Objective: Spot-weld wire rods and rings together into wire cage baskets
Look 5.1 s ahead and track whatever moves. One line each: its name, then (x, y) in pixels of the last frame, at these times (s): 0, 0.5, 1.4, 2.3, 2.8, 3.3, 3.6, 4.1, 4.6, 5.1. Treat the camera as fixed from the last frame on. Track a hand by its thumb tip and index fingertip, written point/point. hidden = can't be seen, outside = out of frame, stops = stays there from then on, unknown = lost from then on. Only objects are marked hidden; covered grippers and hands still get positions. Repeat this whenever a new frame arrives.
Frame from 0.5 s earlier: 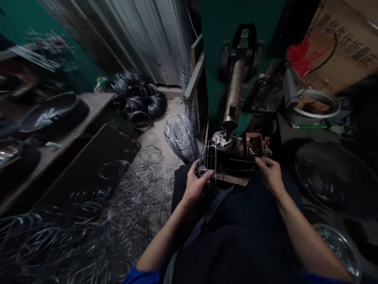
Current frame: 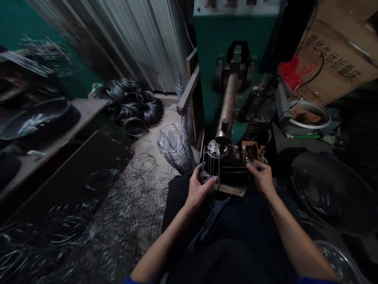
wire cage basket: (223, 168) (223, 162) (223, 156) (224, 154) (223, 158) (228, 159) (227, 164) (227, 173) (222, 172) (219, 166)
thin wire rod: (233, 166) (231, 162) (231, 157) (232, 154) hidden hidden hidden hidden hidden hidden
thin wire rod: hidden hidden hidden hidden hidden hidden (318, 188) (333, 186) (236, 163) (226, 162)
left hand: (216, 177)/(206, 164) (217, 169)/(207, 158) (216, 162)/(207, 153) (218, 160)/(209, 152) (218, 160)/(210, 152) (222, 160)/(213, 155) unknown
right hand: (247, 164)/(257, 173) (243, 158)/(254, 166) (242, 152)/(254, 160) (243, 150)/(255, 158) (269, 157)/(269, 158) (305, 195)/(308, 195) (325, 195)/(325, 196) (341, 187)/(345, 190) (251, 162)/(259, 170) (237, 159)/(247, 166)

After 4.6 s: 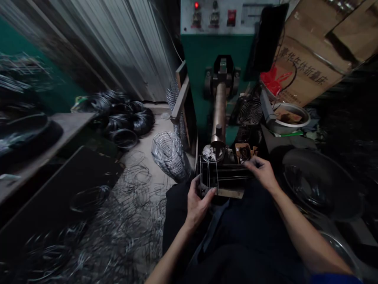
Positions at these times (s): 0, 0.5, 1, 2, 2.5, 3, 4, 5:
wire cage basket: (220, 175) (216, 170) (216, 166) (222, 184) (213, 202) (221, 177) (220, 165) (218, 165)
thin wire rod: (232, 166) (222, 165) (222, 161) (233, 173) hidden hidden hidden hidden
left hand: (215, 188)/(203, 176) (213, 182)/(202, 172) (214, 177)/(203, 168) (212, 197)/(206, 185) (199, 222)/(197, 202) (209, 193)/(207, 181) (213, 177)/(206, 167) (210, 176)/(204, 167)
right hand: (245, 163)/(253, 170) (232, 162)/(242, 167) (232, 157)/(243, 162) (249, 172)/(253, 179) (239, 197)/(240, 195) (241, 165)/(251, 169) (237, 154)/(247, 158) (234, 159)/(240, 166)

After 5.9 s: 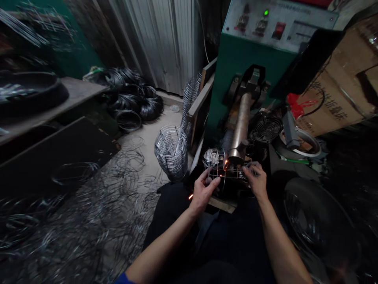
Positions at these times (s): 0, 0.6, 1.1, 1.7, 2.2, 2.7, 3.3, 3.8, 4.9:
wire cage basket: (227, 172) (224, 243) (222, 245) (220, 235) (221, 230) (224, 227) (226, 232) (218, 236) (231, 238)
left hand: (220, 179)/(212, 167) (202, 254)/(201, 245) (215, 202)/(220, 195) (210, 183)/(213, 182) (211, 176)/(215, 176) (213, 173)/(213, 175) (213, 172)/(213, 177) (214, 180)/(213, 182) (226, 204)/(224, 198)
right hand: (243, 168)/(248, 176) (246, 207)/(244, 211) (243, 208)/(238, 199) (237, 190)/(231, 184) (238, 182)/(233, 175) (239, 179)/(234, 175) (239, 177)/(234, 176) (238, 186)/(234, 183) (249, 211)/(246, 205)

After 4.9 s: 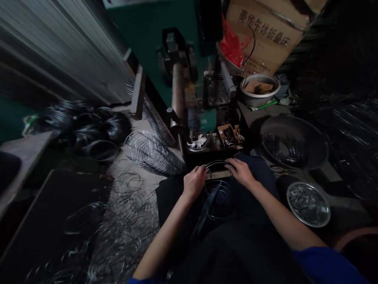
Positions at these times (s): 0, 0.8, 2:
wire cage basket: (219, 191) (208, 192) (209, 187)
left hand: (206, 169)/(205, 166) (185, 155)/(185, 161) (181, 151)/(183, 156)
right hand: (226, 165)/(224, 162) (205, 149)/(207, 148) (200, 143)/(202, 144)

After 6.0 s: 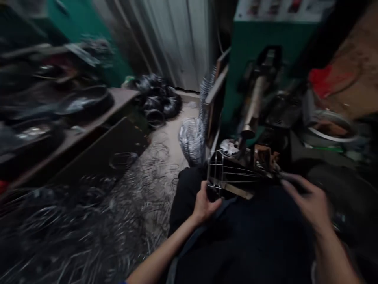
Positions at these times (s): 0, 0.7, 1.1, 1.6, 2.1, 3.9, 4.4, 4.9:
wire cage basket: (233, 174) (231, 169) (229, 164) (228, 161) (229, 159) (225, 186) (229, 192) (230, 178)
thin wire rod: hidden (238, 161) (235, 153) (234, 151) (237, 152) hidden hidden hidden
thin wire rod: hidden hidden hidden hidden hidden (334, 244) (248, 192) (239, 169)
left hand: (223, 199)/(214, 188) (226, 187)/(217, 176) (225, 178)/(215, 168) (223, 175)/(213, 166) (222, 170)/(213, 161) (218, 190)/(217, 185) (213, 189)/(215, 192) (216, 175)/(216, 173)

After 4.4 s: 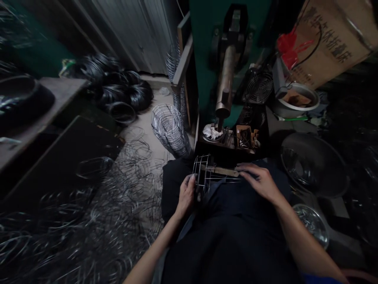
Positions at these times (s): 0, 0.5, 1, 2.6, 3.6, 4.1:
wire cage basket: (214, 174) (212, 161) (207, 150) (201, 150) (166, 118) (166, 124)
thin wire rod: (229, 170) (218, 151) (210, 138) hidden hidden hidden
left hand: (195, 175)/(198, 177) (196, 161)/(197, 159) (188, 151)/(188, 146) (167, 147)/(169, 148) (188, 116)/(173, 121) unknown
right hand: (241, 173)/(236, 170) (230, 158)/(224, 155) (222, 145)/(217, 143) unknown

